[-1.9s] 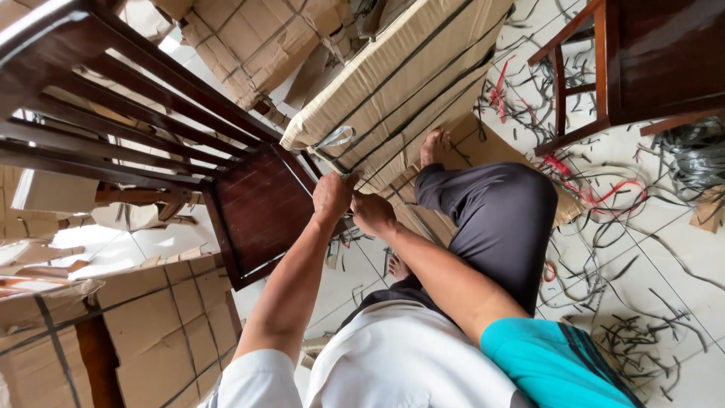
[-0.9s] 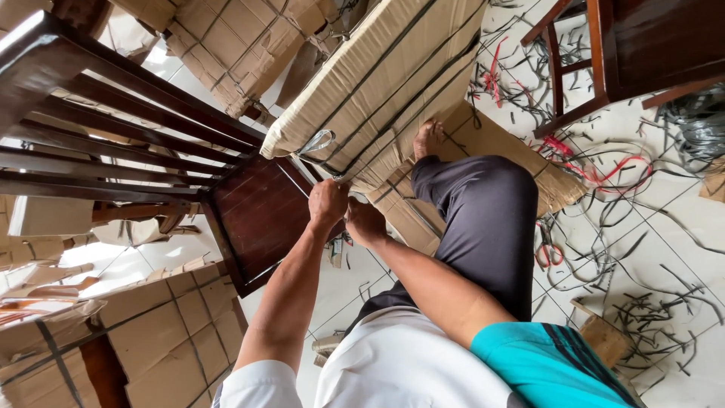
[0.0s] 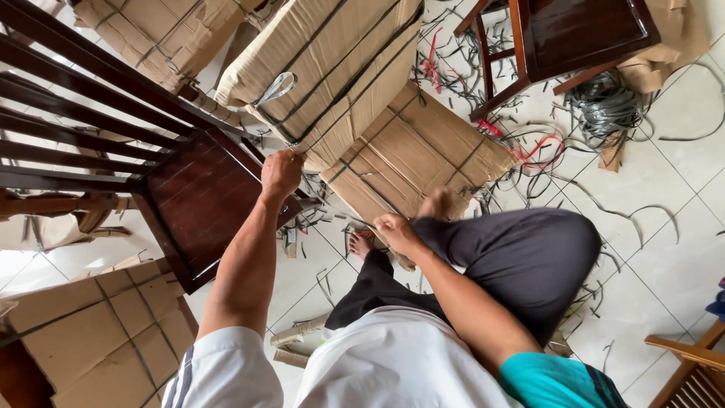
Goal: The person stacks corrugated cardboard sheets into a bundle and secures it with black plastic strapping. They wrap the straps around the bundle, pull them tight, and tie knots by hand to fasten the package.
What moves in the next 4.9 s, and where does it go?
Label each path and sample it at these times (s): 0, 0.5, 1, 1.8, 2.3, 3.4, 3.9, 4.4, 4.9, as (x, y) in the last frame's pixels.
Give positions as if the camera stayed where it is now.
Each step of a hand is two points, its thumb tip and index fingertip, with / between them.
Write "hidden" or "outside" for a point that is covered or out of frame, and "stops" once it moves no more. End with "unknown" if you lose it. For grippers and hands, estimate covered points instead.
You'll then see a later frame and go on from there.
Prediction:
cardboard-wrapped chair: (365, 116) (365, 116) (365, 116) (372, 138) (368, 153) (368, 165) stops
black plastic strap: (334, 119) (337, 122) (333, 127) (333, 123) (335, 147) (309, 171) (307, 177) (310, 173) (310, 171)
left hand: (305, 158)/(304, 164) (304, 156)/(303, 167) (296, 155)/(294, 161) (304, 164)/(307, 167) (302, 171)/(308, 179) (305, 174)/(307, 178) (302, 180)/(303, 184) (309, 178)/(308, 177) (305, 176)/(304, 172)
right hand: (376, 225)/(374, 220) (429, 249)/(425, 245) (468, 268)/(463, 266) (433, 220)/(445, 223) (428, 229)/(438, 223) (310, 192)/(304, 183) (320, 194)/(314, 191) (318, 196)/(307, 191) (317, 197)/(308, 193)

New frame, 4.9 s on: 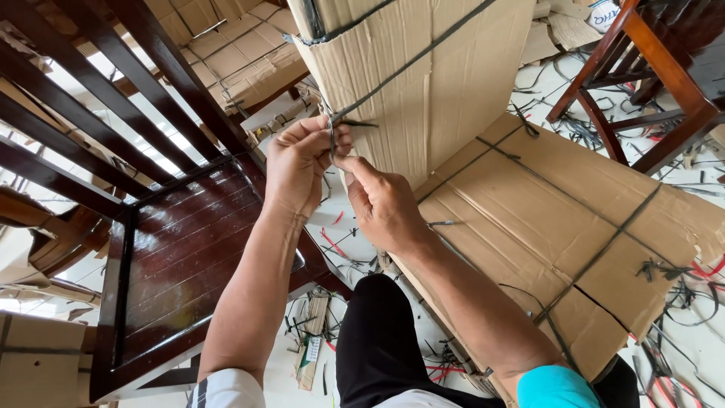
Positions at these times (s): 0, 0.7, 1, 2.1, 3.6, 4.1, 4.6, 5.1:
black plastic strap: (346, 111) (344, 109) (344, 106) (351, 96) stops
left hand: (335, 126)/(335, 123) (321, 119)/(303, 111) (316, 120)/(311, 98) (293, 81)/(292, 100) (337, 104)/(318, 120) (326, 115)/(337, 135) (335, 118)/(340, 131) (342, 118)/(351, 110)
right hand: (353, 178)/(334, 164) (355, 178)/(337, 169) (360, 170)/(345, 162) (407, 57)/(399, 80) (358, 94)/(375, 100) (363, 129)/(361, 130) (356, 148)/(351, 153) (362, 161)/(351, 156)

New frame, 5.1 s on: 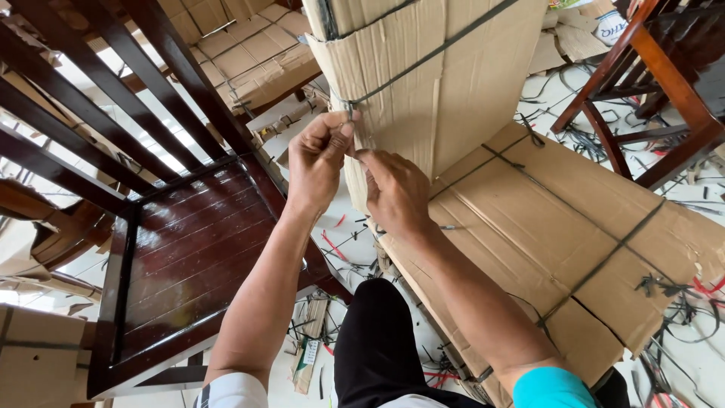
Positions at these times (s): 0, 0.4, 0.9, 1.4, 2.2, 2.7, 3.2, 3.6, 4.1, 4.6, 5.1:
black plastic strap: (357, 102) (357, 106) (351, 102) (352, 102) (354, 104) (353, 101) (354, 96) (348, 102) (340, 101) (344, 95) (356, 92)
left hand: (351, 122)/(359, 114) (355, 131)/(360, 124) (342, 117)/(352, 122) (352, 114)/(353, 125) (351, 123)/(359, 128) (354, 127)/(364, 128) (332, 127)/(337, 133) (337, 138)/(336, 141) (302, 107)/(316, 115) (308, 105)/(320, 123) (366, 142)/(322, 120)
right hand: (368, 165)/(358, 159) (370, 148)/(360, 144) (364, 110)/(353, 108) (360, 113)/(352, 105) (373, 120)/(352, 108) (359, 112)/(359, 111) (371, 79)/(363, 80) (347, 92)/(356, 95) (352, 70)/(342, 88) (345, 53)/(347, 78) (393, 162)/(390, 143)

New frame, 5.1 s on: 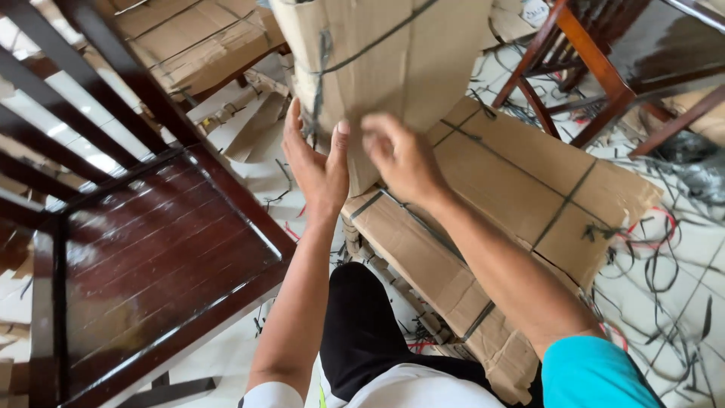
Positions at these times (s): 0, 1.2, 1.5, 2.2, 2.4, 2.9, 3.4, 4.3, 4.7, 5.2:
cardboard-wrapped chair: (436, 136) (423, 155) (441, 159) (458, 154) (452, 152) (429, 145) (406, 149) (394, 156) (387, 153) (377, 160)
black plastic strap: hidden hidden hidden hidden hidden hidden hidden (651, 341) (608, 324) (625, 286)
long black plastic strap: hidden hidden hidden hidden (633, 257) (640, 255) (720, 224) hidden hidden hidden
left hand: (344, 123)/(292, 102) (473, 229)/(457, 197) (534, 236)/(513, 203) (568, 261)/(579, 229) (574, 256)/(582, 224) (577, 254)/(578, 221) (570, 262)/(610, 235) (578, 262)/(593, 245) (590, 259)/(601, 241) (612, 270)/(619, 240)
right hand: (370, 143)/(365, 124) (463, 202)/(459, 193) (487, 223)/(485, 203) (649, 258)/(642, 250) (624, 279)/(624, 269) (631, 266)/(632, 262) (607, 272)/(604, 265) (603, 317)/(610, 312) (605, 326)/(602, 323) (607, 296)/(606, 299)

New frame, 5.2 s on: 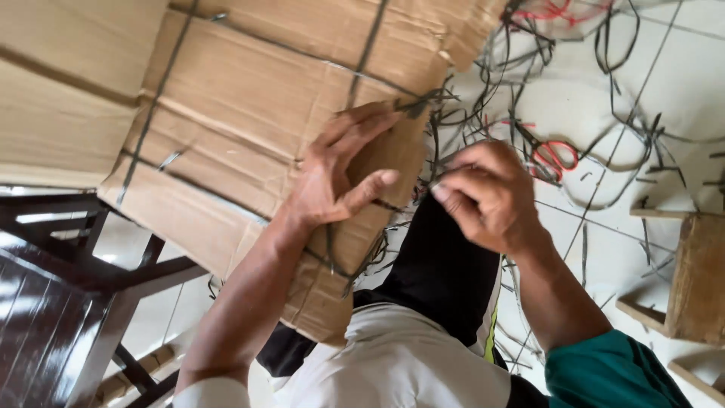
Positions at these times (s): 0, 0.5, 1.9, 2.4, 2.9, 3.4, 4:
cardboard-wrapped chair: (181, 96) (198, 62) stops
black plastic strap: (436, 176) (177, 135) hidden hidden hidden hidden hidden
left hand: (392, 176)/(399, 117) (129, 201)/(121, 220) outside unknown
right hand: (440, 183)/(443, 185) (343, 20)/(339, 29) outside unknown

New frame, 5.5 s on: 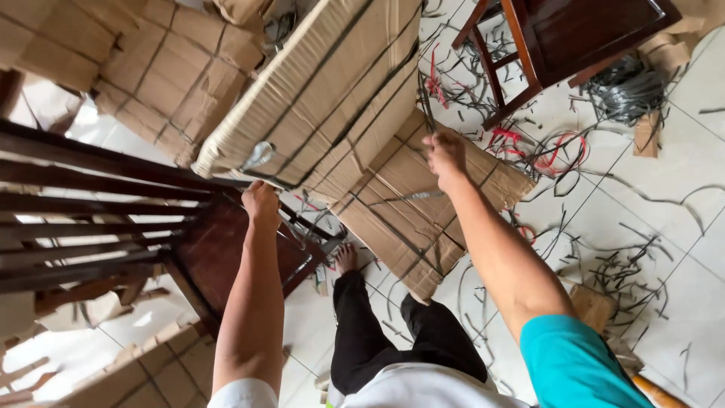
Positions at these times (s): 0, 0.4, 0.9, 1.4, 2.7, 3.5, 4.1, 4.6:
black plastic strap: (426, 108) (382, 179) (354, 197) (356, 201) (337, 211) (335, 208) (336, 213) (334, 221)
left hand: (277, 200)/(274, 195) (330, 200)/(336, 204) (342, 201)/(346, 203) (352, 206)/(355, 209) (329, 213)/(329, 213) (329, 212)/(330, 210) (334, 214)/(323, 211) (337, 217)/(325, 215)
right hand: (439, 132)/(426, 140) (395, 177)/(388, 180) (351, 207)/(350, 208) (344, 225)/(343, 225) (347, 223)/(346, 228) (351, 212)/(348, 203) (339, 218)/(339, 212) (343, 227)/(340, 225)

